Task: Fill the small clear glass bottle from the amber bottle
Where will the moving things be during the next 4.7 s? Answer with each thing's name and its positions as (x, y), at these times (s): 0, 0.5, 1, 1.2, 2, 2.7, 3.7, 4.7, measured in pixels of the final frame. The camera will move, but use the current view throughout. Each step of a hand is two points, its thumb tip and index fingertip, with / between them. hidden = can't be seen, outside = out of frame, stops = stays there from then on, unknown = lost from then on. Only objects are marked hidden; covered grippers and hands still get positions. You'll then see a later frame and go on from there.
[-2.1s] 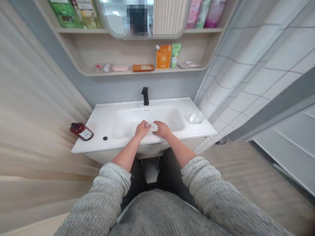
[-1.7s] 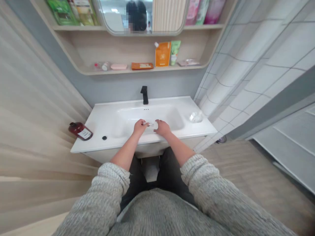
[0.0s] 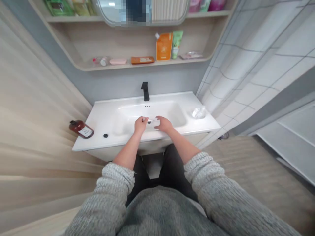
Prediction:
amber bottle with white label: (82, 129) (82, 129) (82, 129) (82, 129) (82, 128) (134, 118) (141, 120) (141, 118)
small white pump cap with tube: (148, 120) hidden hidden hidden (102, 126) stops

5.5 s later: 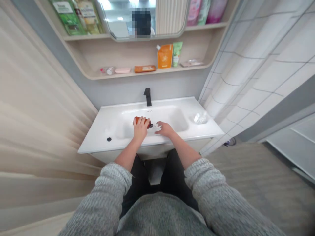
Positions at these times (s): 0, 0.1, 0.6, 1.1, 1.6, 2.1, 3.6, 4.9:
amber bottle with white label: (143, 123) (143, 122) (143, 122) (143, 123) (143, 122) (143, 122) (144, 117) (146, 115)
left hand: (145, 126)/(150, 120) (145, 126)/(150, 120) (146, 126)/(150, 119) (145, 126)/(150, 120) (145, 126)/(150, 120) (145, 126)/(151, 119) (147, 122)/(153, 117) (149, 121)/(155, 117)

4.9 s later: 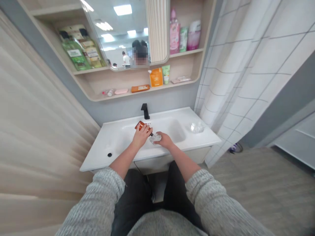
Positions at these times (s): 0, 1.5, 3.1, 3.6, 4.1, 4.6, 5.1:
amber bottle with white label: (144, 128) (133, 130) (92, 149) stops
small white pump cap with tube: (107, 146) (107, 146) hidden (141, 132) (148, 129) (152, 134) (154, 133)
left hand: (147, 134)/(153, 129) (137, 131)/(131, 125) (108, 146)/(109, 144) (143, 135)/(143, 131) (148, 132)/(149, 128) (154, 135)/(153, 135) (156, 136)/(155, 133)

